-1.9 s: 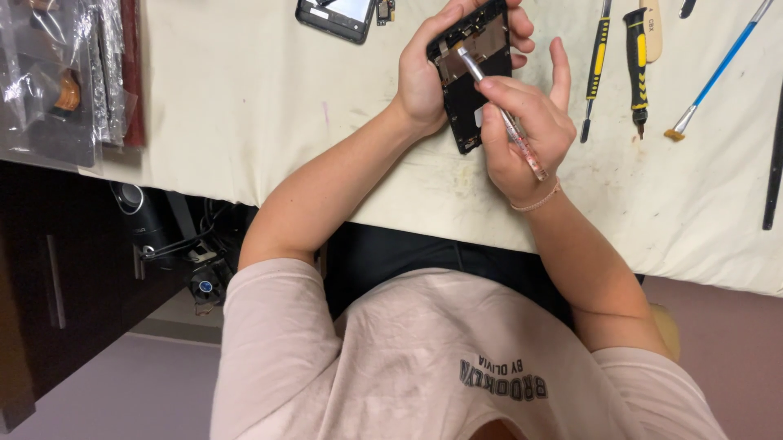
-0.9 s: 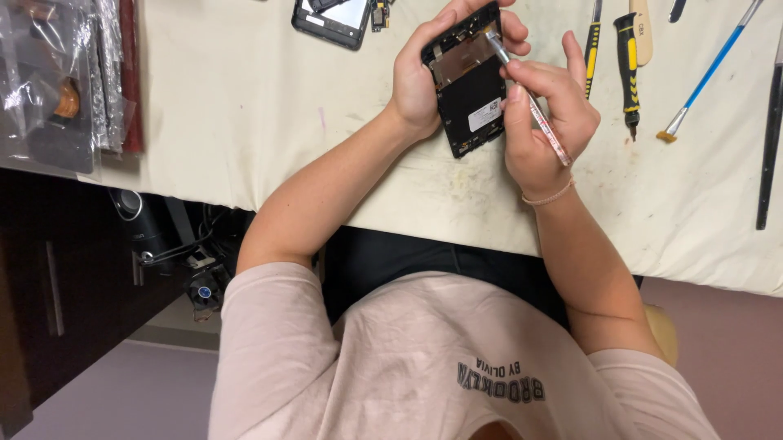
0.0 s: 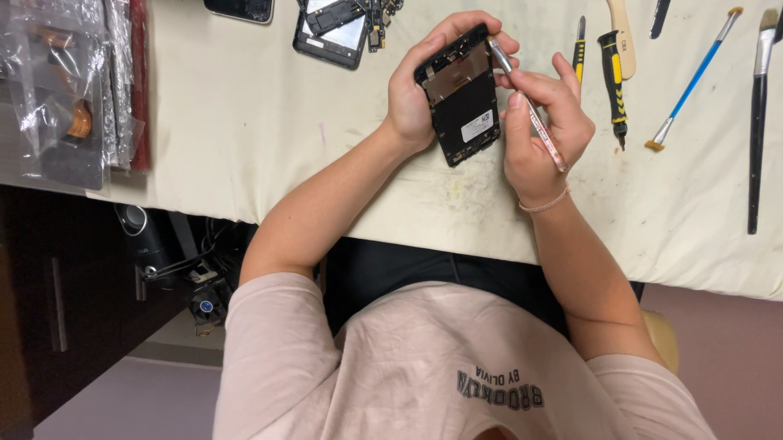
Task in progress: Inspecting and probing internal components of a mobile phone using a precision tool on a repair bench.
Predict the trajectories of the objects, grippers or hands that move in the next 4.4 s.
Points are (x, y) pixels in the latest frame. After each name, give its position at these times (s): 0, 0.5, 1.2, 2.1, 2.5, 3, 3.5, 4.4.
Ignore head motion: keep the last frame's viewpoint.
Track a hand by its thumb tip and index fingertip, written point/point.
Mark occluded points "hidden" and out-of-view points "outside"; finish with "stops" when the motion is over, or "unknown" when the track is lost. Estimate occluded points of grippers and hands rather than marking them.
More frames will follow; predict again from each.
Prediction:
small brush with clear pink handle: (527, 103) (525, 109) (511, 114) (480, 136) (467, 145) (469, 139) (487, 123) (507, 107)
left hand: (444, 34)/(493, 29) (443, 34)/(491, 27) (440, 37)/(487, 25) (435, 37)/(482, 25) (436, 35)/(482, 25) (435, 32)/(481, 23) (433, 30)/(481, 21) (431, 21)/(485, 9)
right hand: (517, 94)/(509, 83) (514, 97)/(504, 89) (499, 105)/(491, 95) (469, 129)/(459, 114) (471, 153)/(450, 117) (472, 144)/(450, 114) (488, 128)/(468, 102) (509, 110)/(492, 81)

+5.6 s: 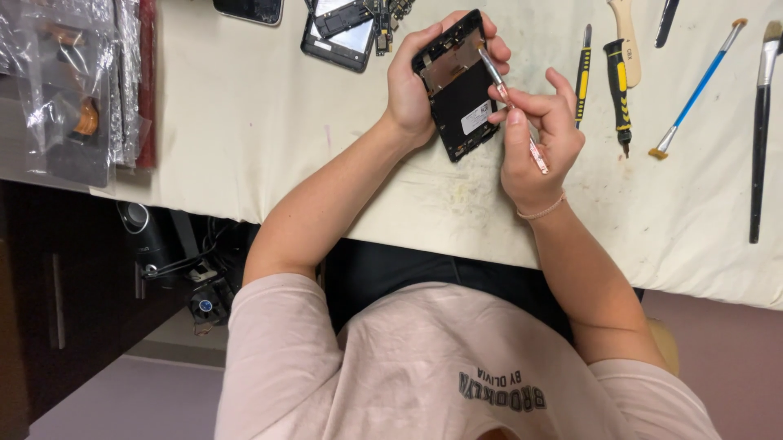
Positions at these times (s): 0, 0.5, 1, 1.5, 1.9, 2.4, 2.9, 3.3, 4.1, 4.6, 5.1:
small brush with clear pink handle: (513, 109) (501, 116) (495, 122) (475, 139) (488, 131) (509, 112) (517, 106) (514, 112) (492, 131) (479, 143) (487, 141)
right hand: (519, 107)/(508, 99) (505, 117)/(495, 110) (498, 123)/(489, 115) (479, 139)/(471, 131) (489, 131)/(480, 121) (513, 111)/(505, 103) (519, 106)/(513, 99) (520, 110)/(511, 103) (493, 132)/(483, 127) (484, 143)/(474, 137) (490, 140)/(479, 134)

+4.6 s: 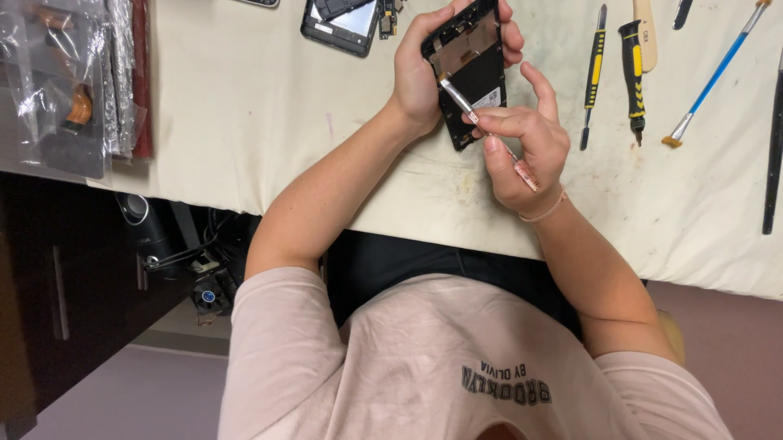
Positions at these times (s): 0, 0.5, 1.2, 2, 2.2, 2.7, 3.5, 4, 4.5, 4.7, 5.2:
black phone frame with white label: (467, 72) (467, 73) (471, 75) (472, 76) (473, 77) (484, 97) (483, 100) (477, 93) (498, 69) (485, 50) (476, 40)
small brush with clear pink handle: (488, 132) (496, 130) (523, 101) (539, 116) (543, 114) (596, 93) (595, 100) (593, 93) (602, 82) (575, 74) (543, 75)
left hand: (453, 6)/(504, 18) (452, 5)/(504, 18) (459, 8)/(511, 23) (459, 18)/(516, 31) (463, 17)/(516, 31) (487, 35)/(526, 70) (488, 33)/(528, 69) (454, 16)/(526, 48) (471, 12)/(535, 32) outside/(535, 6) outside/(531, 3)
right hand: (493, 132)/(482, 126) (500, 129)/(488, 123) (518, 109)/(517, 94) (534, 114)/(516, 107) (536, 111)/(520, 104) (585, 86)/(590, 84) (580, 94)/(585, 92) (579, 88)/(585, 82) (589, 74)/(588, 67) (570, 67)/(568, 57) (548, 98)/(537, 63)

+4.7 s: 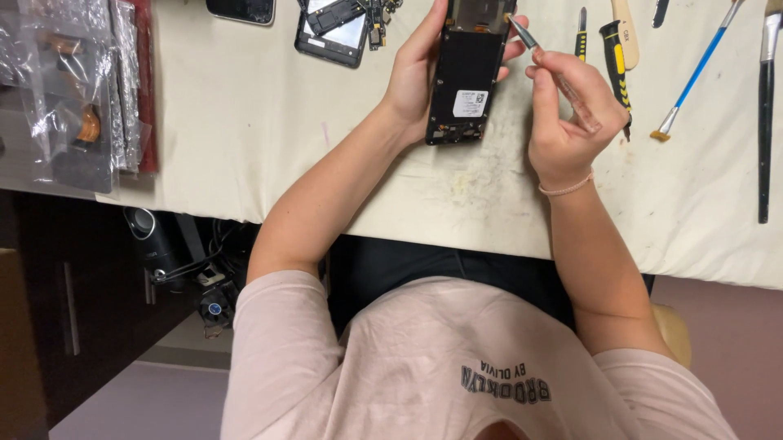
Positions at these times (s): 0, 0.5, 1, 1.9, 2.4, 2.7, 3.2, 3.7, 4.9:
black phone frame with white label: (469, 55) (460, 47) (448, 55) (442, 55) (451, 56) (448, 52) stops
small brush with clear pink handle: (553, 73) (522, 75) (493, 85) (474, 100) (464, 114) (462, 114) (483, 93) (508, 75) (504, 83)
left hand: outside/(513, 12) (414, 2)/(509, 9) (391, 17)/(507, 26) (369, 14)/outside (381, 8)/(499, 2) (378, 6)/(493, 2) (375, 2)/(489, 1) (374, 1)/(482, 14) (372, 2)/(488, 22)
right hand: (549, 67)/(545, 57) (528, 97)/(516, 64) (502, 116)/(489, 92) (488, 125)/(474, 104) (478, 136)/(460, 116) (479, 134)/(461, 116) (497, 114)/(480, 92) (516, 100)/(502, 76) (514, 105)/(501, 84)

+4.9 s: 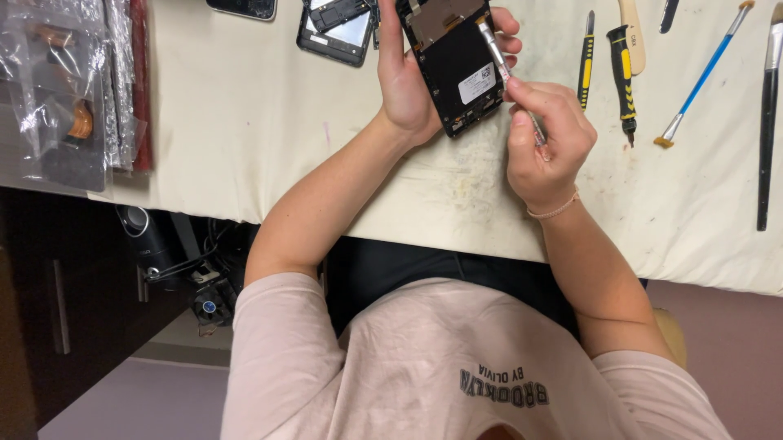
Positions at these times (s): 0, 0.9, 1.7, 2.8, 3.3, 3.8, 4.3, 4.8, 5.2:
black phone frame with white label: (453, 51) (450, 50) (452, 51) (448, 48) (446, 47) (447, 46) (446, 39) stops
small brush with clear pink handle: (514, 86) (508, 91) (473, 117) (514, 86) (512, 91) (478, 114) (479, 110) (501, 92) (514, 86)
left hand: outside/(502, 23) outside/(501, 24) outside/(498, 2) outside outside outside outside stops
right hand: (524, 109)/(511, 86) (516, 113)/(503, 90) (486, 137)/(469, 121) (520, 106)/(506, 87) (518, 109)/(502, 92) (490, 131)/(470, 116) (490, 128)/(471, 113) (512, 109)/(496, 93) (523, 103)/(506, 84)

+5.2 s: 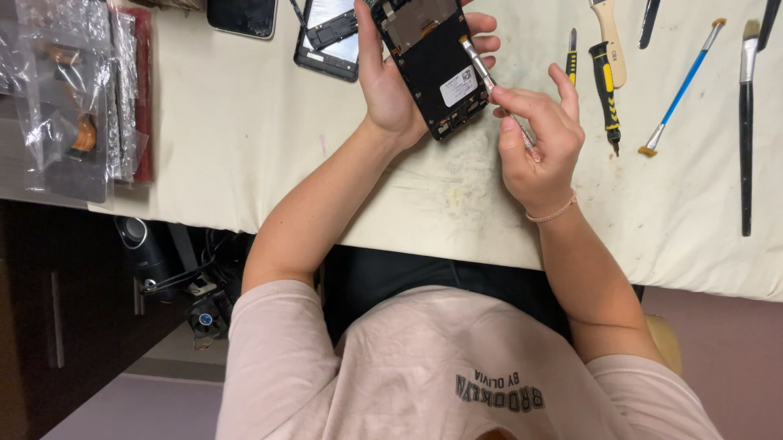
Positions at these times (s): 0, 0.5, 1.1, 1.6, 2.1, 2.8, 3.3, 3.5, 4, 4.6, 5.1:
small brush with clear pink handle: (500, 98) (487, 108) (462, 130) (486, 105) (497, 97) (467, 123) (461, 132) (465, 131) (494, 102) (490, 105) (466, 129)
left hand: (355, 7)/(472, 9) (355, 10)/(478, 21) (355, 11)/(475, 23) (355, 11)/(472, 22) (354, 7)/(468, 17) (353, 9)/(468, 21) (354, 9)/(471, 20) (355, 9)/(476, 23) (356, 6)/(474, 20) (351, 4)/outside (352, 3)/outside
right hand: (509, 114)/(493, 96) (494, 124)/(478, 110) (475, 144)/(454, 132) (497, 121)/(481, 106) (505, 113)/(490, 98) (481, 134)/(464, 120) (473, 146)/(454, 132) (479, 142)/(458, 131) (501, 117)/(486, 102) (500, 119)/(484, 103) (478, 141)/(458, 128)

